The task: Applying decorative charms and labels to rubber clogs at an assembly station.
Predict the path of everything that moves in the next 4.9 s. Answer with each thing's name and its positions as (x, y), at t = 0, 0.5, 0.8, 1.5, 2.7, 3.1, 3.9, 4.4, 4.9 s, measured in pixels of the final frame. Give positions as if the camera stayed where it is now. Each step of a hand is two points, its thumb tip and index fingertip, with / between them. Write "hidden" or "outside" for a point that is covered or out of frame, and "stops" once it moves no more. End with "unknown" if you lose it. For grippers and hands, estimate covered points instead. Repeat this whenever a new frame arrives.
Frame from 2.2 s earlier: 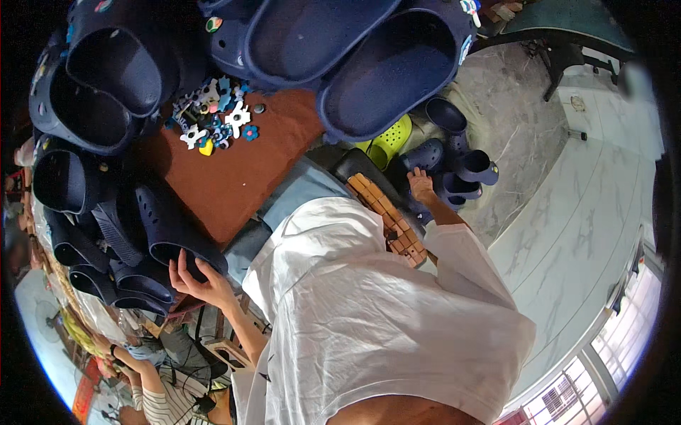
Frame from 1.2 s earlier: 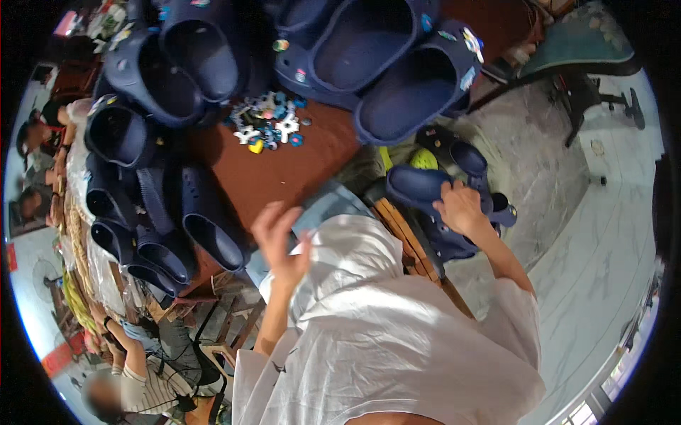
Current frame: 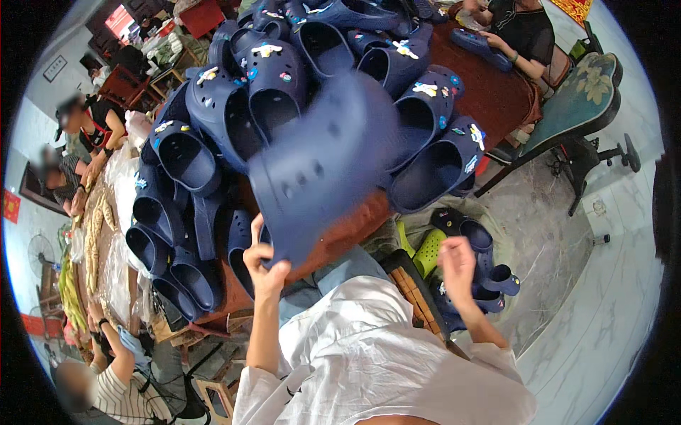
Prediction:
navy rubber clog: (319, 170) (338, 79) (329, 86) (309, 103) (308, 128) (312, 121) (332, 119) stops
navy rubber clog: (484, 263) (484, 263) (484, 261) (481, 264) (446, 270) (442, 271) (422, 263) (281, 254) (272, 248)
left hand: (288, 260)/(280, 259) (346, 136)/(331, 124) (342, 148)/(322, 130) (326, 171)/(304, 146) (345, 178)/(312, 150) (344, 182)/(307, 153) (319, 240)/(296, 213) (268, 280)/(242, 266) (248, 267)/(230, 253)
right hand: (443, 249)/(442, 245) (430, 274)/(431, 268) (469, 275)/(471, 270) (473, 267)/(489, 261) (443, 268)/(456, 258) (441, 272)/(453, 266) (448, 262)/(446, 258) (318, 246)/(316, 227) (308, 255)/(306, 223)

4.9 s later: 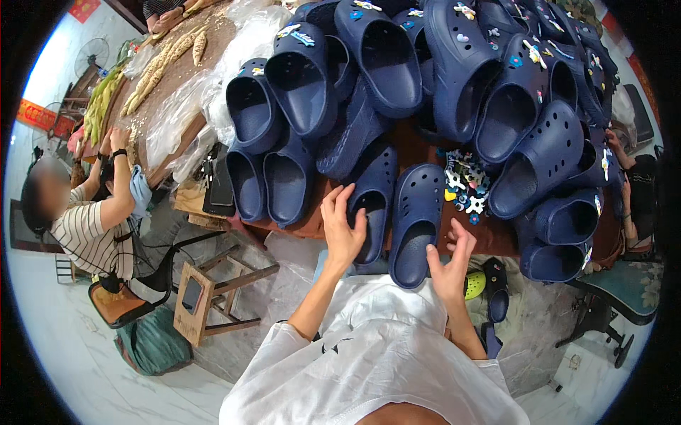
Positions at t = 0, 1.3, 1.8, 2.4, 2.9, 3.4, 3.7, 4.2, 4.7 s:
navy rubber clog: (416, 223) (393, 185) (394, 203) stops
navy rubber clog: (372, 200) (345, 188) (336, 218) stops
navy clog with yellow ring charm: (351, 136) (351, 136) (351, 136) (357, 140) (332, 169) (336, 194) (339, 191) (350, 183) (383, 57)
navy clog with white and blue charms: (381, 55) (381, 55) (381, 55) (379, 55) (381, 54) (367, 110) stops
left hand: (358, 212)/(352, 188) (334, 199)/(325, 181) (352, 169)/(330, 143) (356, 174)/(344, 145) (294, 221)/(272, 196) (263, 251)/(272, 238) (280, 246)/(296, 244) (285, 238)/(302, 234) (357, 116)/(353, 108)
right hand: (431, 247)/(452, 219) (405, 211)/(425, 183) (399, 144)/(418, 118) (400, 115)/(411, 106) (403, 111)/(413, 102) (392, 124)/(404, 109) (409, 142)/(410, 129) (417, 180)/(419, 168) (420, 198)/(421, 185)

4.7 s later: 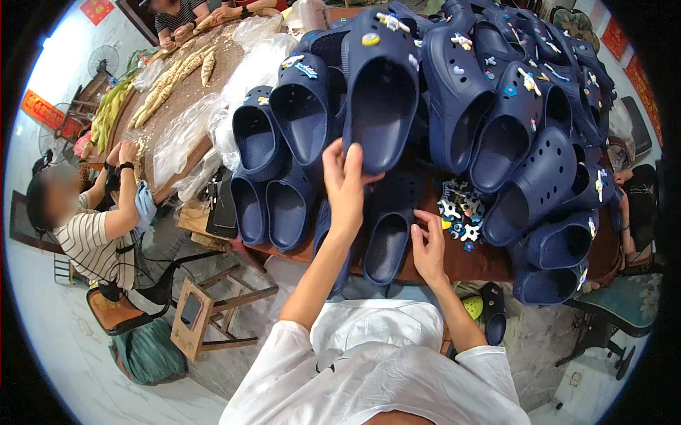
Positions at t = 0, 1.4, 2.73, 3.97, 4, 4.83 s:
navy rubber clog: (389, 228) (411, 226) (419, 236) (400, 237) (400, 237) (410, 239)
navy rubber clog: (328, 239) (344, 206) (336, 227) stops
navy clog with yellow ring charm: (380, 90) (404, 133) stops
blue flower charm: (468, 245) (468, 245) (410, 252) (406, 260) (406, 261) (406, 253)
left hand: (354, 148)/(351, 139) (347, 242)/(344, 219) (399, 241)/(398, 248) (403, 268)/(402, 258) (403, 267)/(402, 258) (398, 259)/(401, 251)
right hand: (415, 225)/(417, 213) (393, 255)/(411, 225) (411, 254)/(415, 249) (409, 261)/(410, 257) (409, 261)/(411, 257) (420, 256)/(422, 250)

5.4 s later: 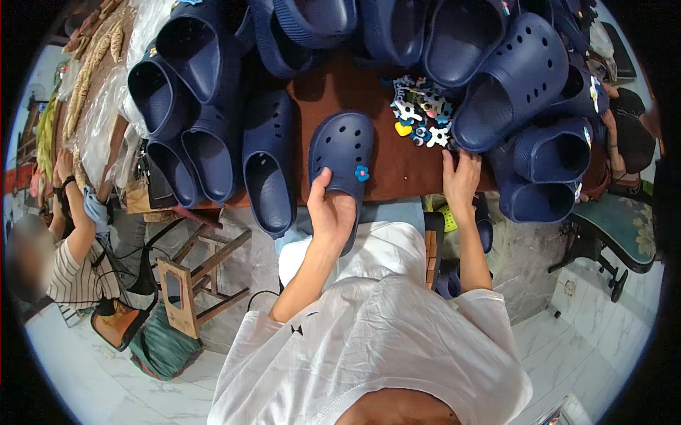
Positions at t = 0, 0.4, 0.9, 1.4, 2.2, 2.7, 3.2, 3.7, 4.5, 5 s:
navy rubber clog: (339, 170) (342, 178) (341, 179) (340, 183) (341, 196) (343, 199) (345, 203) (343, 202) (351, 208) (360, 207)
blue flower charm: (362, 173) (365, 193) (364, 188) (365, 199) (379, 206) (385, 207) hidden hidden (385, 230) (388, 232)
round light blue charm: hidden (435, 161) (424, 162) (419, 163) (381, 160) (386, 160) (388, 169) (394, 173) (402, 191) (403, 184)
left hand: (324, 170)/(337, 154) (331, 186)/(338, 168) (335, 183)/(341, 161) (341, 201)/(342, 175) (366, 208)/(361, 198) (380, 214)/(377, 208) (385, 222)/(381, 218) (379, 229)/(378, 219) (379, 244)/(381, 232) (368, 236)/(373, 208)
right hand: (449, 153)/(458, 146) (438, 165)/(442, 161) (431, 169)/(435, 161) (423, 170)/(430, 163) (389, 167)/(387, 156) (387, 169)/(388, 158) (389, 173)/(392, 166) (395, 173)/(397, 137) (402, 196)/(398, 156) (404, 187)/(402, 148)

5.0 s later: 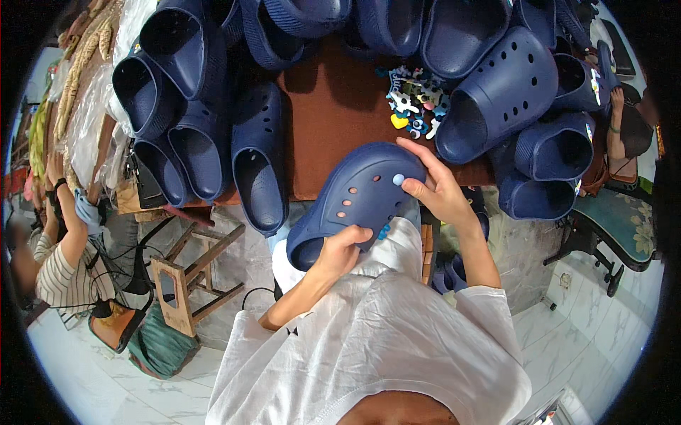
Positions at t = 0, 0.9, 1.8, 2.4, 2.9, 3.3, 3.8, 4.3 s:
navy rubber clog: (354, 204) (337, 185) (333, 183) (334, 184) (332, 191) (342, 191) (338, 196) (338, 189)
blue flower charm: (384, 231) (365, 197) (356, 196) (358, 198) (367, 208) (381, 211) hidden hidden
round light blue charm: (399, 180) (357, 147) (350, 145) (354, 146) (369, 155) (392, 162) hidden hidden
pale pink heart charm: hidden hidden hidden hidden hidden (421, 152) (381, 190) (380, 189)
left hand: (363, 234)/(368, 204) (335, 190)/(340, 170) (312, 172)/(328, 163) (318, 175)/(331, 168) (341, 191)/(339, 179) (373, 197)/(361, 179) (396, 204)/(385, 184) (392, 203)/(382, 181)
right hand: (400, 184)/(399, 143) (420, 142)/(419, 131) (399, 154)/(398, 143) (411, 140)/(409, 130) (398, 145)/(395, 139) (420, 157)/(419, 147) (387, 195)/(384, 186) (386, 193)/(385, 186)

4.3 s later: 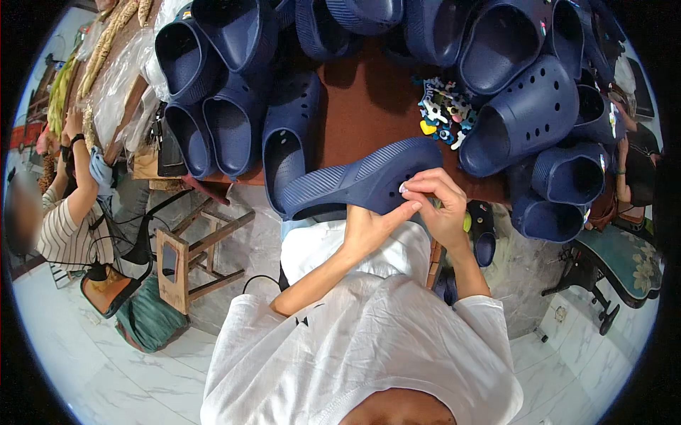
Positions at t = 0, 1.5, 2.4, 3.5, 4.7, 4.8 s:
navy rubber clog: (521, 117) (521, 117) (514, 119) (587, 72) (621, 74) (621, 74)
navy rubber clog: (364, 183) (371, 199) (373, 151) (353, 143) stops
blue flower charm: hidden hidden (382, 160) (379, 134) (363, 148) (360, 152)
round light blue charm: hidden hidden (380, 108) (365, 96) (349, 95) (348, 99)
pale pink heart charm: (403, 188) (406, 212) (343, 141) (336, 127) (321, 138) (319, 140)
left hand: (414, 202)/(406, 181) (416, 217)/(411, 199) (341, 149)/(352, 135) (356, 146)/(362, 138) (336, 153)/(350, 144) (334, 156)/(349, 147)
right hand: (409, 193)/(409, 186) (412, 213)/(430, 157) (464, 174)/(494, 166) (578, 91)/(564, 84) (416, 168)/(432, 137) (485, 134)/(509, 110)

